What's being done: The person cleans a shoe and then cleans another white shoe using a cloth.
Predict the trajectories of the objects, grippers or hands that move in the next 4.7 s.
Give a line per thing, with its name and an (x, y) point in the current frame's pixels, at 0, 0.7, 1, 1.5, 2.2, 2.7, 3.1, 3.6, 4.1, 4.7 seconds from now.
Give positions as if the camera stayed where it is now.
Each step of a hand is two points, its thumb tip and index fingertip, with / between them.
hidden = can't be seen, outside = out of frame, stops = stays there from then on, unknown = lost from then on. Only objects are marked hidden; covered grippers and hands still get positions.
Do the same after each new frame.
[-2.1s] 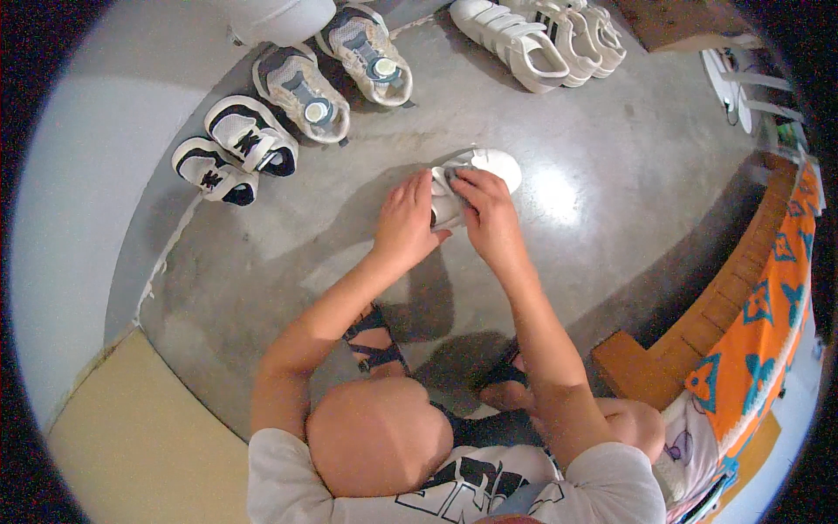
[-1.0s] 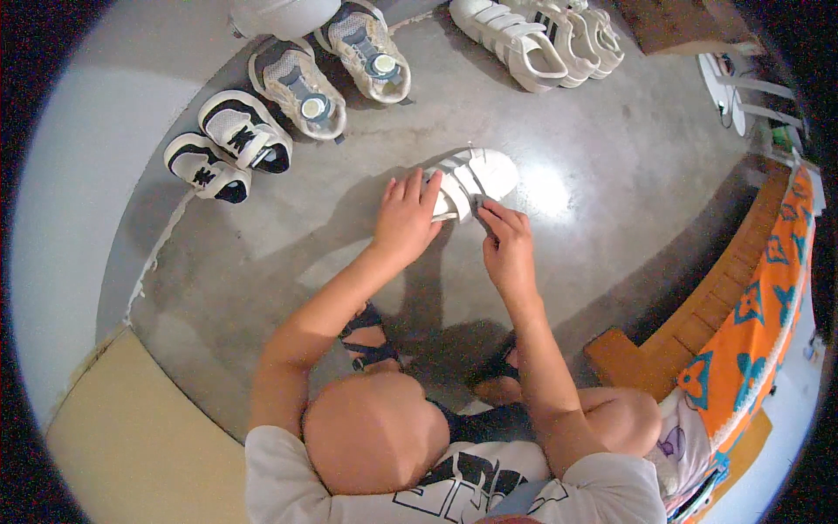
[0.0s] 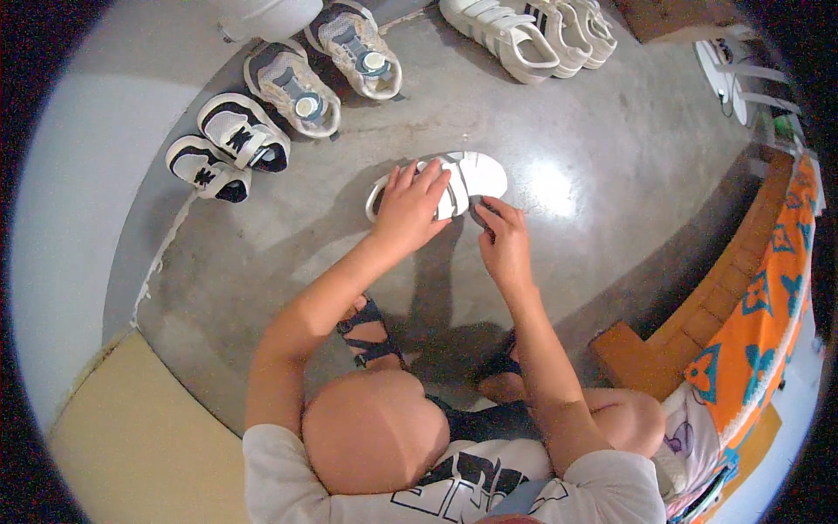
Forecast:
white velcro sneaker with gray stripes: (443, 186) (446, 187) (442, 185) (443, 187) (441, 186) (447, 185) (446, 190) (441, 196) (443, 198) (435, 204)
small gray cloth: (479, 211) (482, 170) (484, 208) (499, 172) (512, 187) (505, 183) (516, 182) (515, 171) (509, 175) (481, 179)
left hand: (443, 221)/(450, 171) (445, 220)/(453, 173) (443, 220)/(451, 173) (442, 219)/(450, 173) (442, 219)/(450, 173) (442, 219)/(452, 176) (442, 228)/(458, 184) (438, 231)/(455, 193) (438, 231)/(456, 199) (430, 233)/(455, 203)
right hand: (490, 229)/(480, 200) (497, 200)/(484, 169) (497, 230)/(485, 200) (511, 199)/(495, 175) (517, 214)/(507, 181) (513, 204)/(495, 179) (527, 199)/(509, 175) (519, 195)/(505, 170) (523, 195)/(503, 169) (504, 192)/(479, 175)

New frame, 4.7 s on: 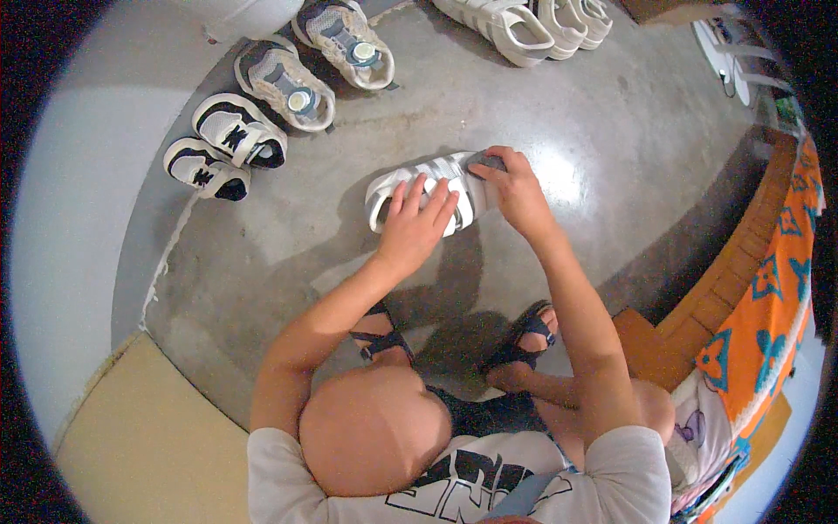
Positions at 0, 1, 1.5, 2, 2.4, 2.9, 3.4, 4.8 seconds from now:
white velcro sneaker with gray stripes: (440, 193) (441, 191) (442, 190) (446, 188) (449, 188) (439, 189) (457, 185) (447, 185)
small gray cloth: (486, 165) (526, 180) (518, 179) (509, 163) (509, 151) (504, 174) (531, 176) (499, 178)
right hand: (510, 178)/(484, 161) (536, 197)/(524, 166) (527, 205)/(511, 177) (518, 180)/(499, 156) (510, 167)/(497, 146) (522, 192)/(503, 164) (531, 197)/(520, 169) (504, 201)/(493, 171)

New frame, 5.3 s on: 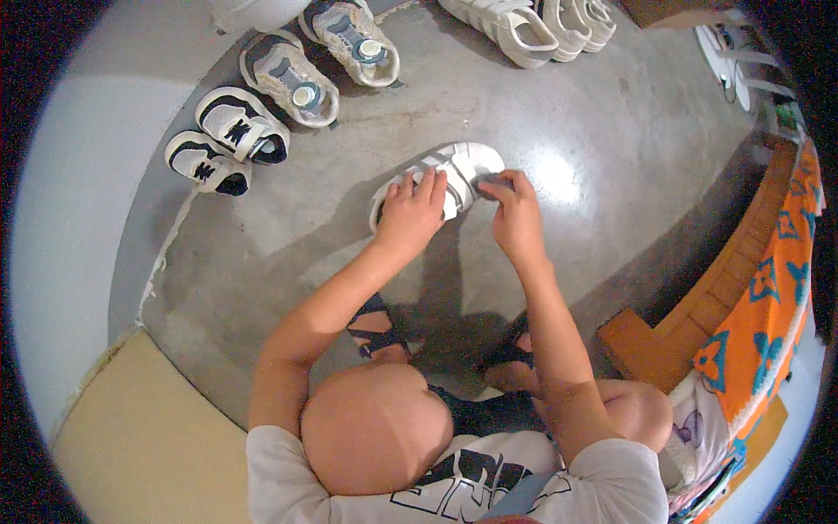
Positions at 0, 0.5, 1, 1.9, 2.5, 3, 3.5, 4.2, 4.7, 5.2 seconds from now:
white velcro sneaker with gray stripes: (443, 185) (443, 185) (443, 186) (437, 189) (442, 186) (440, 199) (449, 198) (436, 200) stops
small gray cloth: (491, 185) (496, 203) (478, 203) (432, 170) (496, 174) (489, 176) (519, 161) (487, 157) (474, 173) (470, 180)
left hand: (436, 219)/(439, 174) (449, 221)/(437, 170) (447, 221)/(428, 161) (442, 214)/(414, 143) (442, 222)/(458, 173) (445, 219)/(438, 173) (445, 222)/(440, 176) (433, 218)/(425, 172) (432, 220)/(417, 177) (428, 220)/(411, 177)
right hand: (503, 207)/(483, 182) (508, 221)/(487, 196) (493, 220)/(470, 200) (438, 180)/(425, 162) (512, 194)/(494, 170) (500, 200)/(481, 171) (522, 180)/(509, 150) (497, 178)/(493, 145) (486, 201)/(468, 168) (485, 210)/(462, 178)

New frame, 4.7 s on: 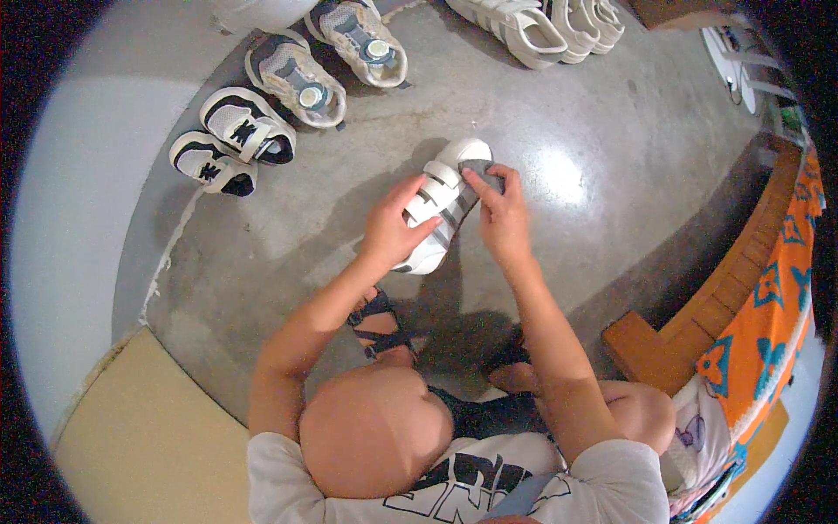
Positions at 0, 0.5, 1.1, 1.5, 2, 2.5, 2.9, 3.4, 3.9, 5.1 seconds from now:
small gray cloth: (481, 174) (477, 182) (502, 182) (513, 187) (487, 176) (482, 183) (479, 181) (475, 181) (479, 186) (474, 170)
left hand: (438, 221)/(423, 177) (434, 221)/(417, 178) (434, 223)/(418, 180) (435, 222)/(419, 181) (441, 226)/(445, 181) stops
right hand: (493, 203)/(475, 170) (491, 212)/(469, 180) (503, 210)/(488, 177) (518, 211)/(508, 177) (500, 204)/(479, 172) (496, 213)/(471, 182) (496, 210)/(475, 180) (471, 204)/(470, 179) (482, 210)/(470, 182) (491, 190)/(472, 164)

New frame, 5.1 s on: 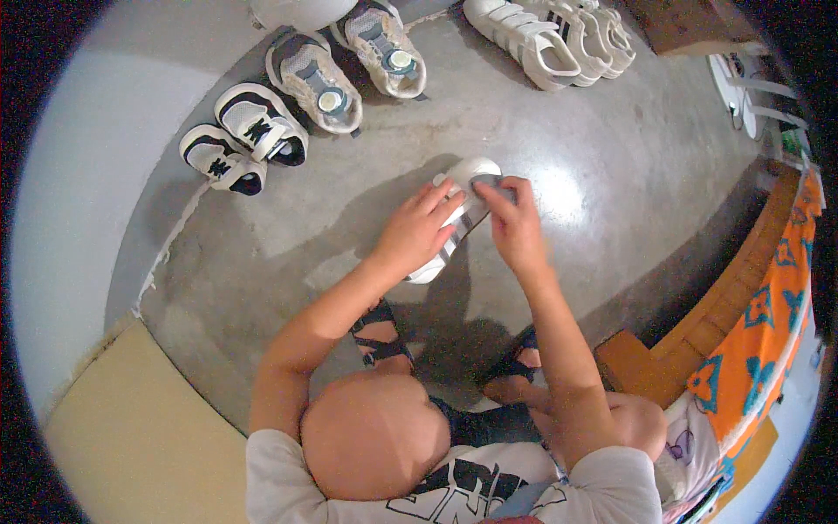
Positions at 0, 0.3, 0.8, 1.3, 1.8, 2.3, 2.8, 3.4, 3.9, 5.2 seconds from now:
small gray cloth: (490, 187) (520, 173) (487, 200) (486, 201) (506, 203) (512, 204) (503, 199) (510, 179) (516, 159) (476, 219)
right hand: (504, 207)/(488, 181) (521, 197)/(511, 167) (501, 217)/(482, 192) (497, 221)/(479, 198) (507, 219)/(492, 197) (514, 220)/(499, 197) (505, 223)/(489, 195) (510, 194)/(496, 171) (513, 180)/(500, 156) (479, 241)/(468, 218)

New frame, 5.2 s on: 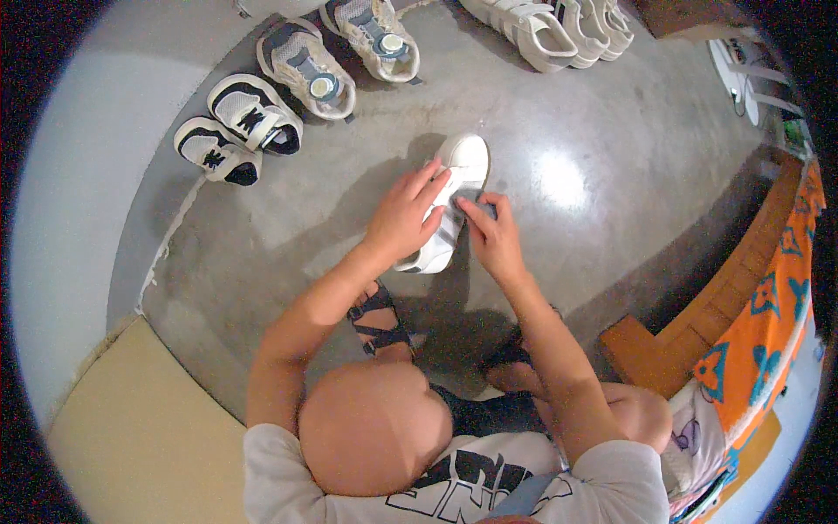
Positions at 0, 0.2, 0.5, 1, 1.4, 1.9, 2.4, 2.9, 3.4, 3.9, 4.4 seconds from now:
white velcro sneaker with gray stripes: (445, 203) (441, 202) (437, 189) stops
small gray cloth: (470, 203) (479, 212) (472, 210) (470, 213) (473, 214) (465, 215) (439, 210) (442, 214) (454, 223) (463, 223) (466, 209)
left hand: (437, 209)/(446, 171) (432, 205)/(440, 168) (427, 191)/(435, 157) (414, 201)/(432, 159) (414, 208)/(434, 159) stops
right hand: (475, 226)/(462, 202) (477, 230)/(469, 207) (470, 230)/(458, 206) (470, 231)/(460, 208) (473, 233)/(460, 208) (467, 237)/(454, 212) (453, 236)/(432, 214) (453, 237)/(432, 217) (462, 243)/(443, 221) (469, 242)/(451, 221) (467, 226)/(454, 205)

